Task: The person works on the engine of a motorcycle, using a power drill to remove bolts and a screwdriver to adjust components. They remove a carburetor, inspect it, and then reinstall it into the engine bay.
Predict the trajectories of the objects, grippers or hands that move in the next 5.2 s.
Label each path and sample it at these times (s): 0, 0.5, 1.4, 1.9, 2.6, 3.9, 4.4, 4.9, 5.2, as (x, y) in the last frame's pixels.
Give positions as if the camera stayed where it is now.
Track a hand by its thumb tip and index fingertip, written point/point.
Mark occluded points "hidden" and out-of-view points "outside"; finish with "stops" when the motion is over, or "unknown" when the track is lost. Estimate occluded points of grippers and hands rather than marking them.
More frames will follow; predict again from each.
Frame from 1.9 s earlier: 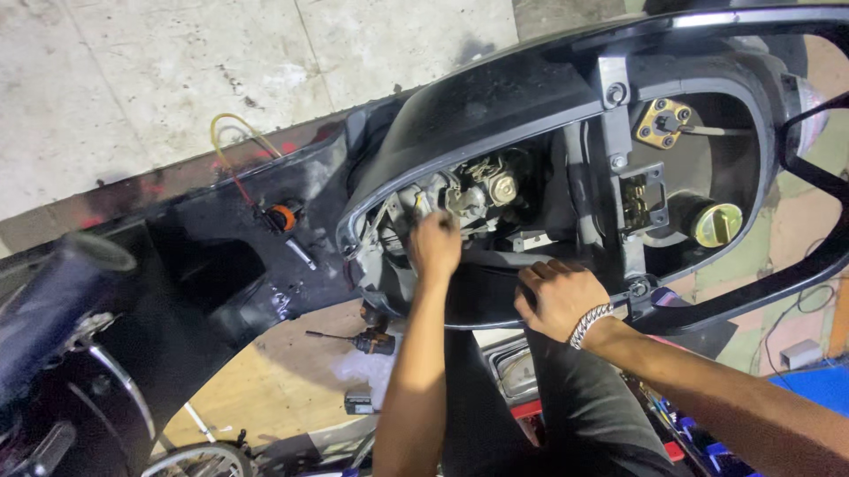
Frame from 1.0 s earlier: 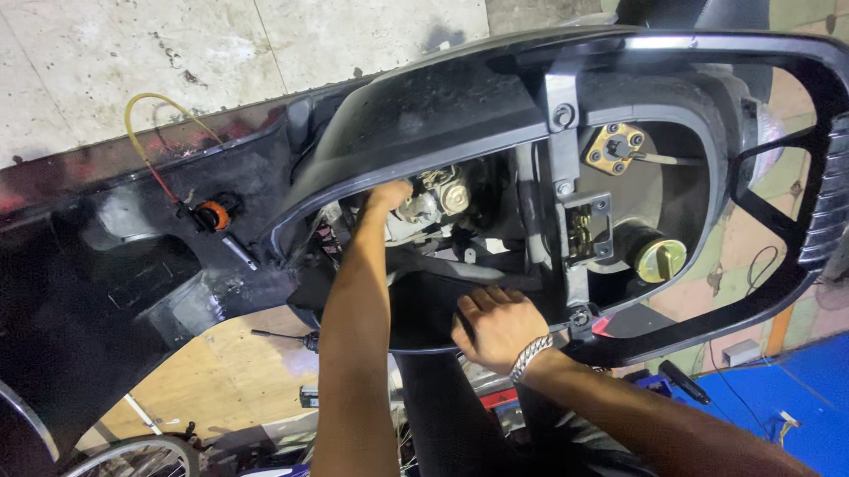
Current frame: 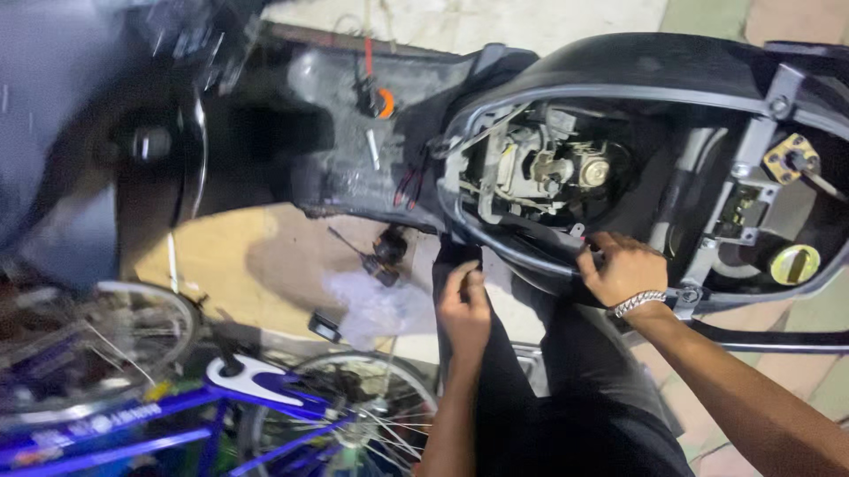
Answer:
grey and red cordless drill: hidden hidden hidden hidden hidden (842, 276) (827, 312) (811, 349) outside
left hand: (474, 273)/(473, 264) (471, 372)/(482, 359) (612, 471)/(604, 458) outside outside (833, 352)/(829, 349) (673, 320)/(670, 317) (698, 356)/(691, 352) (723, 404)/(711, 396)
right hand: (581, 249)/(593, 242) (483, 428)/(464, 376) (572, 436)/(567, 420) (473, 462)/(471, 436) outside (764, 330)/(752, 321) (729, 268)/(726, 265) (737, 348)/(736, 337) (762, 429)/(740, 409)

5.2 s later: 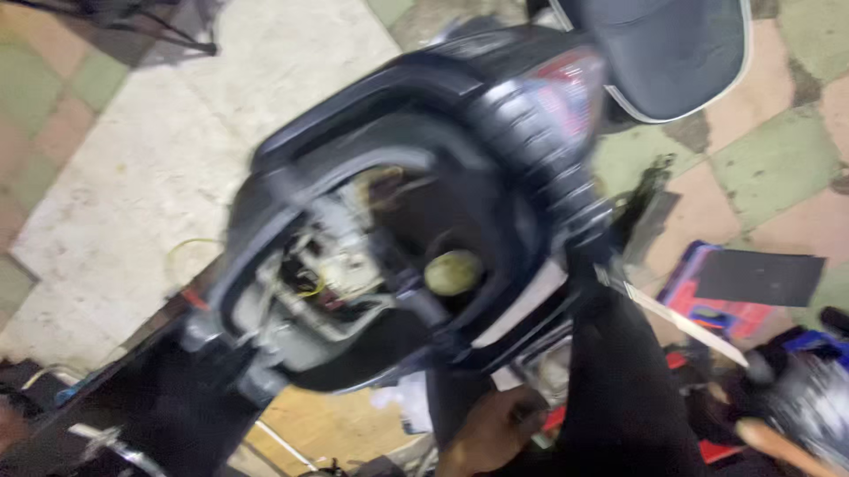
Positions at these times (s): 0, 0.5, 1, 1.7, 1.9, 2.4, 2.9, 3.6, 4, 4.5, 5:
grey and red cordless drill: (796, 404) (384, 383) (361, 310) (362, 303) (364, 303) (373, 298) (379, 296) (386, 297) (413, 364) (524, 263) (474, 174)
left hand: (540, 413)/(539, 403) (352, 288)/(339, 271) (370, 270)/(347, 248) (374, 261)/(348, 237) (372, 263)/(347, 237) (369, 262)/(353, 242) (372, 262)/(357, 243) (367, 258)/(362, 240) (369, 270)/(347, 244) (365, 283)/(340, 264) (361, 281)/(343, 268)
right hand: (665, 369)/(656, 345) (384, 398)/(391, 385) (355, 322)/(362, 321) (345, 314)/(351, 316) (342, 313)/(349, 316) (347, 311)/(352, 311) (347, 311)/(351, 314) (345, 314)/(351, 315) (365, 398)/(375, 375) (525, 300)/(499, 237) (487, 197)/(437, 140)

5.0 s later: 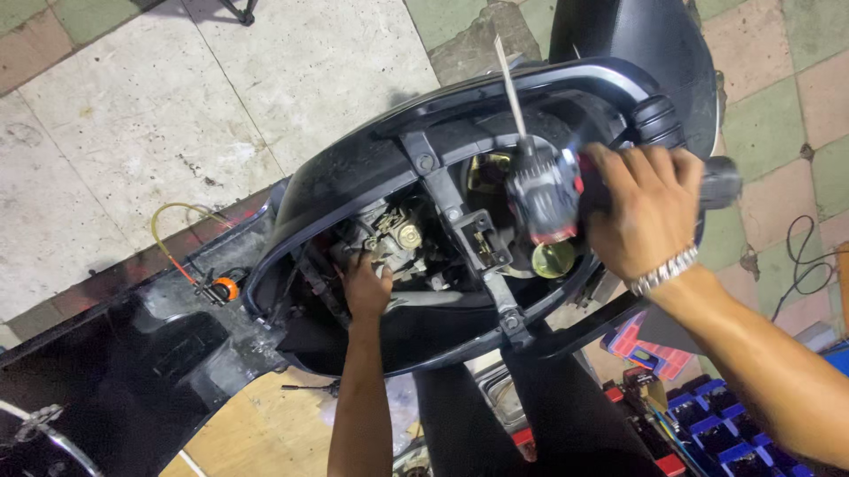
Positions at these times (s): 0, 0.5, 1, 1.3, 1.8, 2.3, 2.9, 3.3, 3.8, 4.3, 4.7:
grey and red cordless drill: (557, 189) (539, 185) stops
metal intake manifold with yellow-faced flange: (386, 253) (389, 245) (396, 242) (401, 241) (408, 238) (404, 247) (393, 245) (391, 244) (370, 273) (360, 285) (364, 284)
left hand: (390, 268)/(373, 252) (388, 255)/(368, 243) (385, 232)/(401, 233) (399, 228)/(412, 245) (403, 234)/(410, 247) (395, 236)/(406, 245) (399, 249)/(374, 233) (399, 244)/(377, 243) (368, 257)/(372, 272) (355, 271)/(380, 286) (372, 263)/(384, 291)
right hand: (608, 207)/(590, 153) (493, 265)/(471, 196) (399, 249)/(397, 214) (405, 242)/(392, 212) (408, 247)/(385, 221) (403, 249)/(385, 221) (403, 254)/(381, 214) (416, 251)/(382, 216) (429, 242)/(403, 202) (365, 313)/(352, 257) (350, 308)/(343, 268)

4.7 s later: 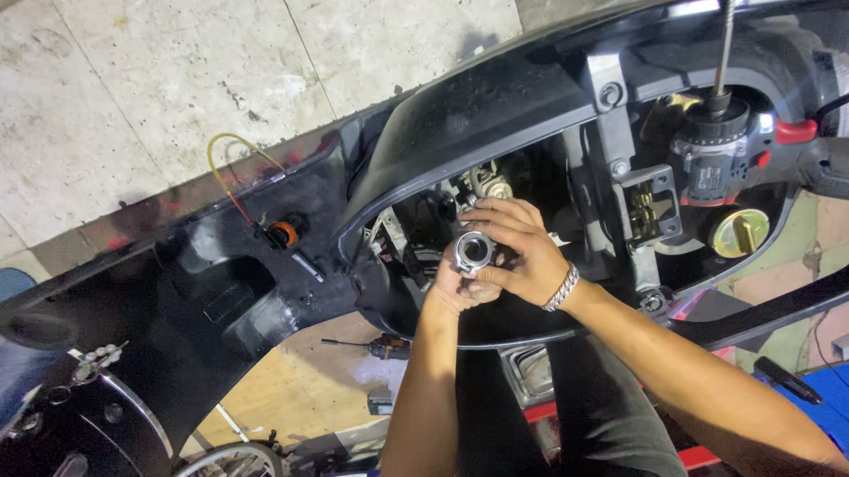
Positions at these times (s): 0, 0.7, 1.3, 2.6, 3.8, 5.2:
metal intake manifold with yellow-faced flange: (474, 253) (478, 226) (473, 233) (461, 222) (520, 220) (524, 239)
left hand: (469, 228)/(486, 262) (460, 240)/(459, 230) (466, 246)/(457, 235) (439, 231)/(438, 233) (470, 276)/(455, 256) (319, 260)/(316, 258)
right hand: (472, 280)/(468, 230) (481, 204)/(482, 212) (478, 210)/(478, 212) (473, 205)/(473, 202) (526, 199)/(525, 203) (518, 212)/(512, 218)

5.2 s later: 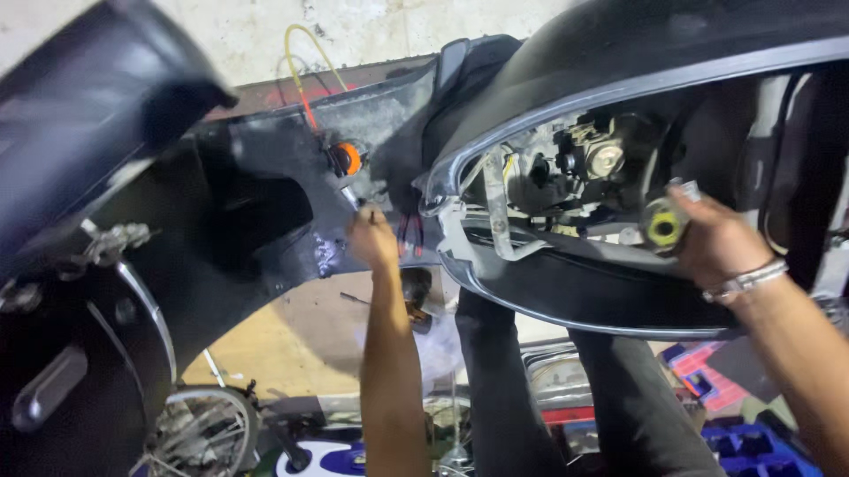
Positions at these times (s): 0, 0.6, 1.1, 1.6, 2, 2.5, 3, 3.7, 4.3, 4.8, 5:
metal intake manifold with yellow-faced flange: (667, 223) (714, 202) (702, 199) (686, 203) (667, 212) (682, 208) (694, 194) (692, 193) (690, 206) stops
left hand: (377, 212)/(373, 209) (375, 203)/(364, 203) (373, 213)/(365, 212) (368, 206)/(358, 207) (603, 268)/(593, 246) (682, 217)/(673, 208) (691, 207)/(682, 194) (699, 201)/(674, 189) (687, 213)/(671, 196) stops
right hand: (675, 187)/(651, 197) (734, 179)/(700, 188) (726, 175)/(693, 186) (719, 181)/(683, 183) (699, 196)/(673, 187) (709, 196)/(677, 167) (692, 222)/(671, 167) (696, 224)/(672, 165) (701, 222)/(670, 175) (702, 229)/(669, 174) (699, 234)/(667, 175)

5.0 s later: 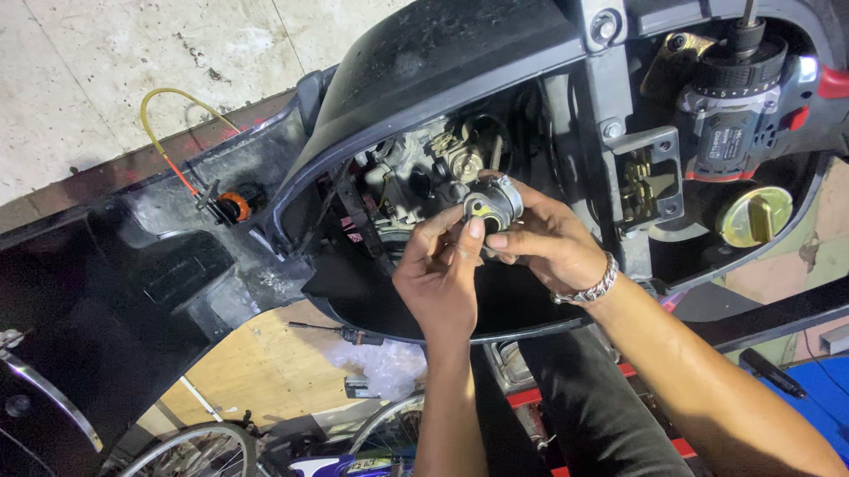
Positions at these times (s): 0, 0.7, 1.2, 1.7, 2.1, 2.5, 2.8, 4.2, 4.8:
left hand: (477, 225)/(463, 210) (474, 242)/(460, 214) (477, 244)/(457, 215) (478, 244)/(456, 212) (484, 247)/(460, 216) (479, 260)/(458, 221) (477, 257)/(455, 220) (473, 253)/(452, 223) (473, 256)/(451, 225)

